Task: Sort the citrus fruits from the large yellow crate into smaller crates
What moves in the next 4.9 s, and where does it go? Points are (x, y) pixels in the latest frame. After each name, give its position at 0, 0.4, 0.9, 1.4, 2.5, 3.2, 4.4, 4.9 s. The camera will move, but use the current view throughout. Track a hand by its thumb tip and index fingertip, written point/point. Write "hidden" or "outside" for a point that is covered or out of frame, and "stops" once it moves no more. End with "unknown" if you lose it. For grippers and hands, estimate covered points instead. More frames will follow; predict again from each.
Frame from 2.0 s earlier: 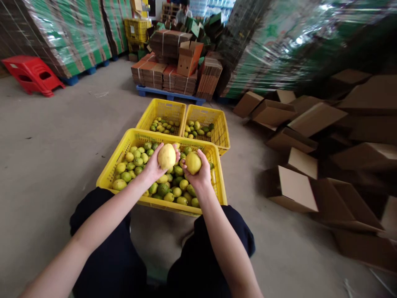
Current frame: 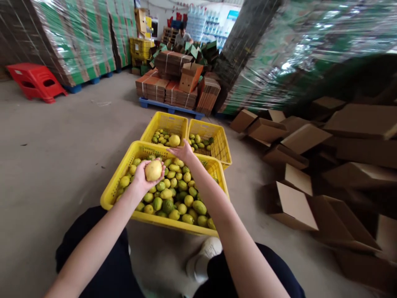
large yellow lemon: (153, 171) (158, 180) (160, 207) (212, 147) hidden hidden hidden hidden
green-yellow lemon: hidden hidden hidden hidden hidden (159, 171) (179, 179) (173, 182)
dull yellow lemon: hidden hidden hidden hidden hidden hidden (197, 181) (190, 189)
left hand: (153, 163)/(159, 158) (161, 170)/(166, 167) (163, 199)/(166, 198) (204, 147)/(207, 149) unknown
right hand: (175, 140)/(171, 148) (172, 191)/(173, 192) (194, 228)/(192, 216) (201, 226)/(199, 208) (180, 228)/(176, 212) (163, 196)/(163, 189) (190, 189)/(198, 168) (194, 177)/(185, 184)

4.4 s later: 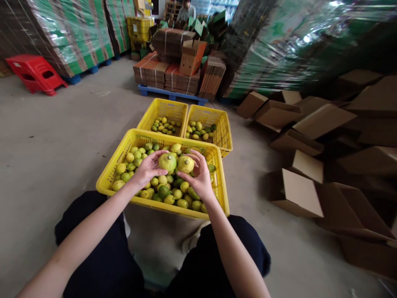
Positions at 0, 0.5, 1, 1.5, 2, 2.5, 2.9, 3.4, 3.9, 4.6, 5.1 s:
green-yellow lemon: (167, 162) (163, 165) (165, 159) (165, 155) (162, 172) (163, 168) (162, 164) (158, 166) (163, 165) (166, 160) (165, 159)
dull yellow lemon: (185, 164) (179, 172) (183, 160) (182, 159) (176, 173) (177, 170) (178, 167) (176, 174) (181, 171) (186, 160) (181, 161)
left hand: (169, 173)/(167, 152) (161, 155)/(165, 163) (169, 170)/(163, 151) (162, 155)/(160, 151) (169, 163)/(166, 164) (164, 155)/(165, 161) (161, 152)/(165, 155) (160, 156)/(163, 160) (159, 157)/(172, 161) (173, 173)/(165, 152) (169, 163)/(168, 150)
right hand: (177, 171)/(188, 151) (181, 160)/(175, 168) (176, 166)/(187, 154) (185, 160)/(183, 152) (172, 166)/(173, 167) (180, 159)/(175, 160) (184, 158)/(180, 159) (174, 163)/(174, 167) (184, 159)/(178, 163) (177, 167)/(189, 153) (174, 168)/(183, 150)

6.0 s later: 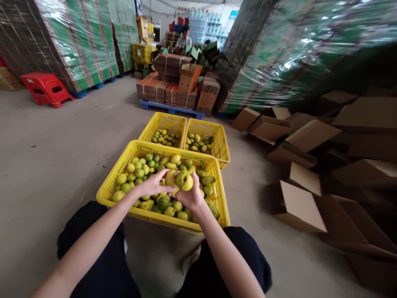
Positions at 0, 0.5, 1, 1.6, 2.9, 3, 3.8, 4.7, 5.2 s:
green-yellow lemon: (184, 180) (191, 173) (188, 173) (186, 180) (170, 154) (165, 134) hidden hidden hidden
dull yellow lemon: (172, 180) (167, 167) (171, 172) (162, 173) (143, 168) (142, 168) (160, 198) hidden hidden
left hand: (175, 186)/(175, 173) (171, 176)/(169, 161) (175, 182)/(173, 163) (158, 162)/(165, 165) (144, 159)/(147, 159) (143, 158)/(146, 158) (167, 190)/(169, 193) (156, 199)/(156, 202) (179, 165)/(175, 159)
right hand: (191, 170)/(177, 176) (183, 172)/(190, 167) (180, 177)/(189, 167) (186, 169)/(183, 173) (175, 144)/(172, 151) (168, 138)/(168, 145) (178, 214)/(178, 206) (180, 214)/(181, 206) (181, 213)/(182, 206)

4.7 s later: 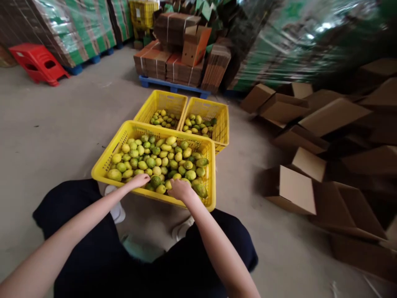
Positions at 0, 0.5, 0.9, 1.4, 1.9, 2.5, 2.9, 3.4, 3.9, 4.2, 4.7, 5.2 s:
bumpy green lemon: hidden hidden hidden hidden hidden (167, 155) (157, 153) (153, 144) (162, 142) (164, 140) (152, 144) (147, 140)
oval deep yellow lemon: hidden hidden (180, 174) (179, 180) (182, 183) (186, 163) (172, 152) (169, 147) (178, 145) (180, 148) (171, 147) (168, 147)
left hand: (149, 177)/(149, 180) (174, 146)/(171, 141) (177, 150)/(172, 150) (170, 169)/(173, 171) (172, 171)/(173, 165) (163, 156)/(165, 151) (154, 159)/(160, 149) (151, 147)/(155, 134) (159, 146)/(161, 130) (159, 140)/(163, 138) (153, 130)/(157, 137) (143, 128)/(152, 127)
right hand: (168, 191)/(171, 184) (169, 190)/(171, 184) (180, 175)/(183, 166) (179, 185)/(182, 178) (186, 189)/(186, 184) (177, 167)/(185, 161) (162, 156)/(171, 149) (164, 152)/(169, 135) (171, 149)/(180, 134) (185, 139)/(182, 142) (176, 134)/(169, 141) (177, 130)/(167, 137)

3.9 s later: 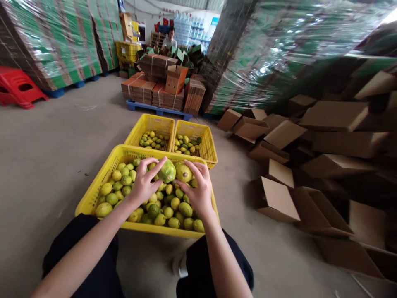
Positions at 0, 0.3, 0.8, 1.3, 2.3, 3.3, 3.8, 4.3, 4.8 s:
bumpy green lemon: (166, 171) (166, 168) (153, 172) (147, 168) (155, 182) (153, 174) (156, 177) (158, 184) (165, 189)
oval deep yellow lemon: (184, 173) (185, 175) (175, 175) (171, 175) (173, 184) (174, 177) (185, 179) (177, 186) (173, 180)
left hand: (161, 174)/(165, 158) (163, 169)/(164, 164) (154, 157)/(158, 164) (142, 155)/(152, 154) (153, 164)/(156, 173) (153, 166)/(158, 170) (165, 191)/(157, 160) (153, 191)/(162, 168) (171, 204)/(169, 171)
right hand: (176, 178)/(184, 162) (190, 166)/(185, 168) (179, 160)/(172, 168) (178, 156)/(169, 164) (180, 166)/(167, 175) (175, 167)/(169, 172) (173, 181)/(184, 170) (164, 195)/(174, 174) (166, 179)/(161, 177)

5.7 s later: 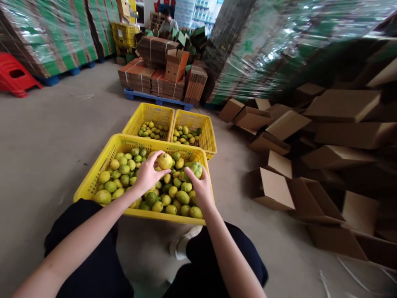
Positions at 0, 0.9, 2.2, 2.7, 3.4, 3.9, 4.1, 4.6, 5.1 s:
bumpy green lemon: (195, 171) (183, 162) (176, 167) (173, 163) (171, 161) (175, 158) (177, 158) (177, 156) (169, 158)
oval deep yellow lemon: (164, 161) (163, 156) (151, 163) (147, 160) (153, 162) (154, 160) stops
left hand: (172, 171)/(166, 155) (161, 167)/(158, 148) (147, 155)/(157, 153) (146, 154)/(157, 154) (150, 156)/(161, 157) (157, 157)/(152, 151) (158, 161)/(150, 146) (160, 171)/(153, 153) (154, 153)/(156, 151)
right hand: (186, 169)/(189, 165) (174, 169)/(188, 154) (180, 154)/(172, 158) (178, 152)/(173, 150) (175, 152)/(169, 154) (178, 150)/(176, 152) (179, 151)/(178, 152) (172, 167)/(188, 149) (167, 161)/(173, 151)

